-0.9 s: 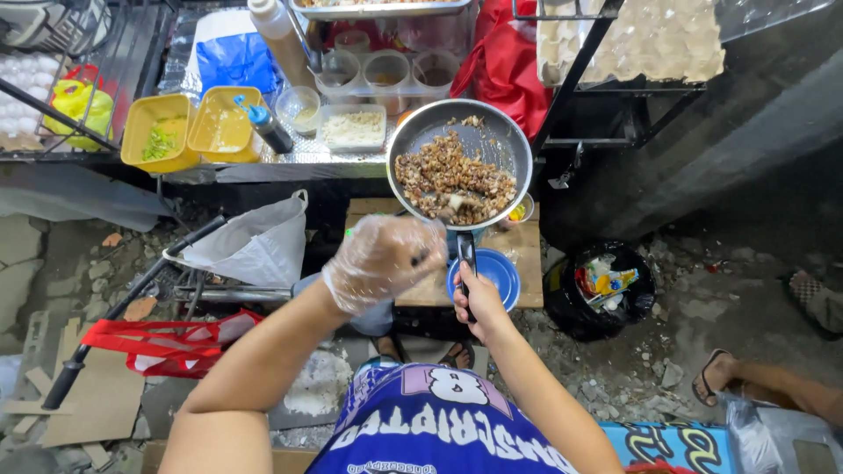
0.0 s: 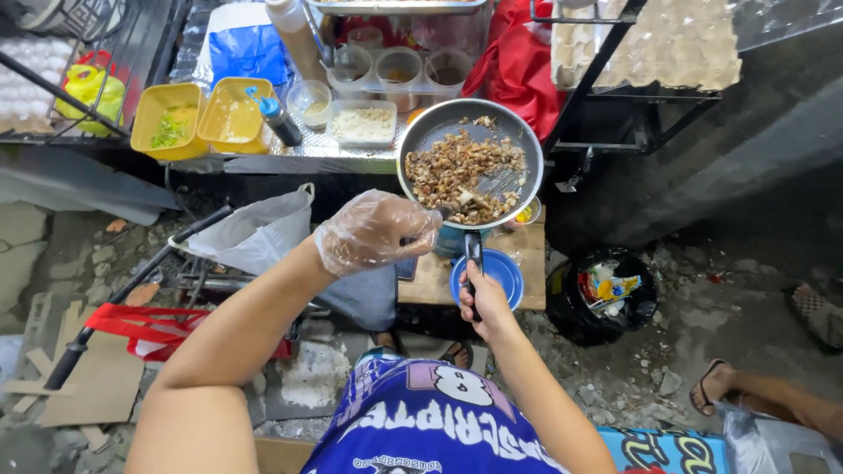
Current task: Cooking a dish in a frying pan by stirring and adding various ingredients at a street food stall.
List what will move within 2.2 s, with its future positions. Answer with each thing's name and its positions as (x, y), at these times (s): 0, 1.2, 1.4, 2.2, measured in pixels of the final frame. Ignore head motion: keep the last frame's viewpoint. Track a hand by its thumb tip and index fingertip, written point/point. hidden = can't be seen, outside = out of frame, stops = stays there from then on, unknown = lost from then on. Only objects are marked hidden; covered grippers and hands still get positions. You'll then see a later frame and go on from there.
metal stirring spoon: (454, 205) hidden hidden (436, 197)
left hand: (442, 239)/(418, 236) (450, 161)/(432, 168) (473, 122)/(458, 127) (431, 232)/(405, 238)

